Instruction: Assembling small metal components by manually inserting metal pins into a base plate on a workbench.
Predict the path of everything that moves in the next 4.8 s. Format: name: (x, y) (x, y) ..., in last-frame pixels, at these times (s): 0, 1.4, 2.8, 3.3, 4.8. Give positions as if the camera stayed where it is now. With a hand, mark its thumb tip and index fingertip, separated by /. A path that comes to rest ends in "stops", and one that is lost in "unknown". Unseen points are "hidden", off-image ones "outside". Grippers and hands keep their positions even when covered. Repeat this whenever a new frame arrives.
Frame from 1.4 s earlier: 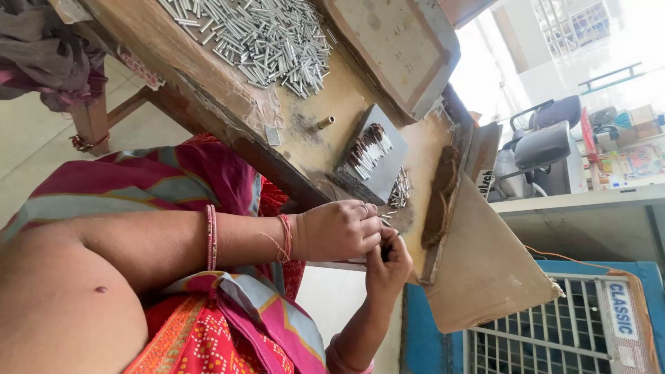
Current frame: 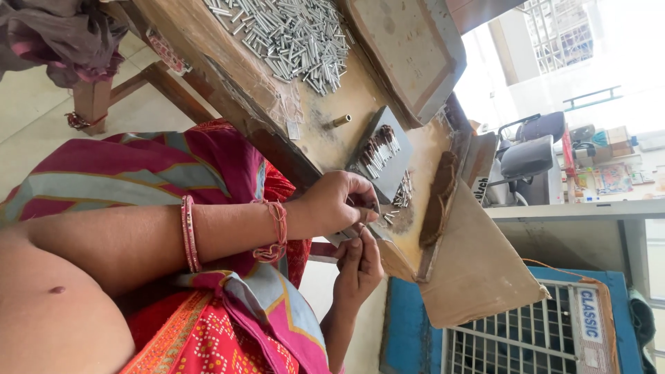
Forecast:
thin dark pointed tool: (351, 262) (364, 270) (398, 238) (404, 246) (380, 259)
small metal pin with brown wire: (364, 222) (382, 237) (393, 147) hidden hidden
left hand: (374, 219)/(372, 212) (372, 240)/(372, 233) (365, 170)/(385, 160) (391, 222)/(397, 200) (381, 231)/(386, 226)
right hand: (357, 241)/(360, 226) (367, 254)/(361, 252) (391, 227)/(393, 227) (392, 227)/(397, 230) (382, 237)/(380, 238)

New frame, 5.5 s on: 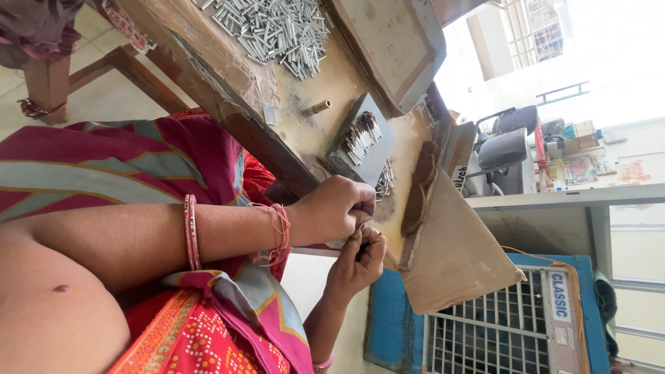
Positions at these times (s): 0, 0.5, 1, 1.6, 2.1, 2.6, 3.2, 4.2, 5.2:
thin dark pointed tool: (363, 250) (360, 252) (359, 257) (353, 258) (352, 254) (378, 221) (375, 229) (366, 245) (365, 256)
small metal pin with brown wire: (363, 224) (364, 229) (360, 229) (356, 230) (357, 224) (372, 122) hidden hidden hidden
small metal pin with brown wire: hidden hidden hidden hidden hidden hidden (369, 215) (372, 211) (366, 229)
left hand: (363, 216)/(366, 210) (365, 226)/(364, 218) (364, 223)/(364, 214) (358, 227)/(358, 220) (353, 228)/(355, 215) (354, 156)/(372, 148) (333, 228)/(347, 214) (380, 199)/(376, 199) (367, 224)/(372, 215)
right hand: (360, 231)/(358, 234) (362, 236)/(355, 234) (355, 237)/(353, 236) (348, 239)/(344, 239) (351, 237)/(346, 236) (368, 210)/(370, 206) (366, 218)/(368, 219) (367, 228)/(369, 210) (365, 236)/(362, 239)

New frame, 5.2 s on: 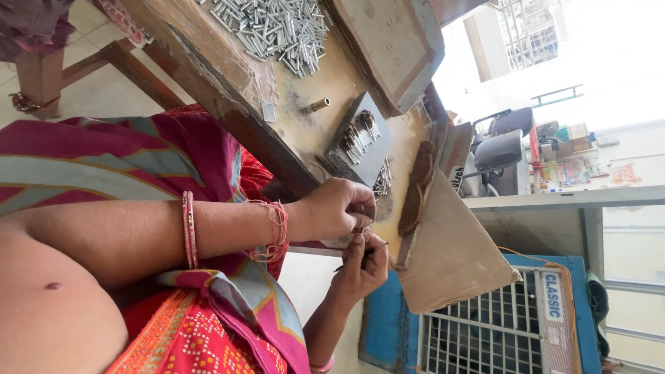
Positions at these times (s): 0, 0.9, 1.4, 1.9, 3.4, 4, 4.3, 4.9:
thin dark pointed tool: (362, 257) (357, 255) (357, 252) (381, 223) (348, 254) (361, 259) (356, 257) (355, 263)
small metal pin with brown wire: (363, 229) (360, 223) (354, 224) (377, 125) hidden hidden hidden hidden
small metal pin with brown wire: hidden hidden hidden hidden (350, 225) (361, 230) (363, 231) (361, 236)
left hand: (363, 224)/(368, 215) (359, 230)/(355, 219) (353, 229)/(356, 217) (356, 158)/(375, 148) (360, 217)/(358, 208) (359, 226)/(362, 218) (359, 225)/(364, 218) (358, 235)/(361, 226)
right hand: (361, 236)/(359, 239) (354, 236)/(352, 234) (357, 235)/(351, 234) (368, 212)/(368, 211) (349, 236)/(357, 217) (355, 238)/(355, 243) (355, 241)/(350, 238) (357, 245)/(352, 249)

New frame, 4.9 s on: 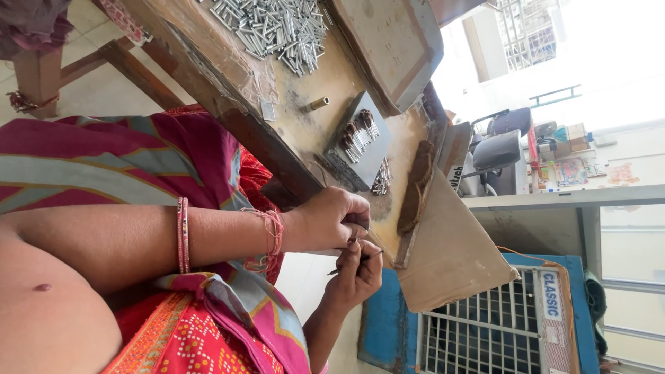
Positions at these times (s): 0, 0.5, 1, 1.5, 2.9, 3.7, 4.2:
thin dark pointed tool: (355, 262) (355, 258) (357, 263) (354, 261) (391, 213) (364, 217) (364, 236)
left hand: (358, 233)/(361, 225) (362, 236)/(358, 227) (363, 235)/(364, 224) (359, 236)/(355, 226) (332, 209)/(353, 200) (351, 202)/(365, 195) (341, 192)/(342, 183)
right hand: (357, 244)/(352, 248) (358, 244)/(351, 242) (358, 243)/(356, 247) (355, 239)/(354, 242) (391, 197)/(394, 196) (356, 204)/(358, 202) (365, 219)/(366, 203)

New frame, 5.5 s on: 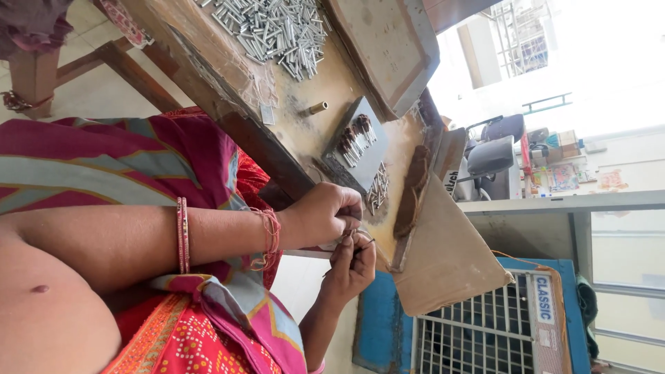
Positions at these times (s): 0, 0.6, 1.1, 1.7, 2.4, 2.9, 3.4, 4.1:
thin dark pointed tool: (350, 257) (346, 259) (353, 257) (370, 230) (369, 245) (366, 252) (361, 249) (362, 259)
small metal pin with brown wire: (353, 230) (358, 230) (357, 231) (373, 128) hidden hidden hidden hidden
small metal pin with brown wire: hidden hidden hidden hidden (375, 211) (366, 221) (365, 225) (364, 233)
left hand: (355, 224)/(356, 217) (356, 232)/(354, 222) (354, 233)/(353, 223) (355, 154)/(374, 142) (384, 197)/(381, 195) (374, 210)/(371, 208) (365, 215)/(367, 205) (363, 233)/(366, 226)
right hand: (350, 238)/(347, 240) (349, 243)/(345, 239) (352, 242)/(346, 239) (363, 220)/(365, 222) (368, 227)/(370, 211) (362, 234)/(375, 213) (357, 236)/(357, 225) (359, 242)/(355, 241)

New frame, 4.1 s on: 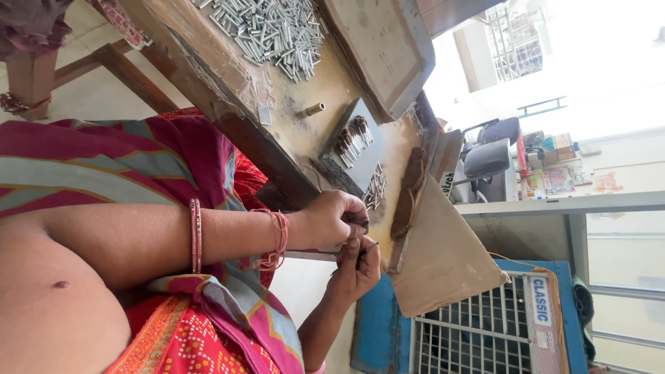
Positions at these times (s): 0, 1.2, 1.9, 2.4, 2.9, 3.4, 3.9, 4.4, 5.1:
thin dark pointed tool: (359, 257) (350, 259) (377, 233) (378, 233) (377, 234) (365, 242) (354, 258) stops
small metal pin with brown wire: (361, 232) (356, 227) (354, 197) (367, 139) hidden hidden hidden hidden hidden
small metal pin with brown wire: hidden hidden hidden (369, 214) (378, 206) (373, 206) (364, 228) (367, 225) (363, 230)
left hand: (360, 231)/(363, 224) (354, 237)/(351, 225) (349, 207)/(351, 197) (355, 176)/(371, 165) (392, 185)/(389, 186) (374, 205)/(376, 193) (370, 223)/(372, 215) (368, 230)/(366, 221) (368, 226)/(366, 218)
right hand: (356, 240)/(352, 239) (350, 242)/(348, 238) (375, 214)/(371, 223) (370, 217)/(371, 218) (381, 215)/(385, 200) (366, 223)/(378, 205) (364, 235)/(360, 239) (364, 235)/(362, 240) (359, 242)/(355, 238)

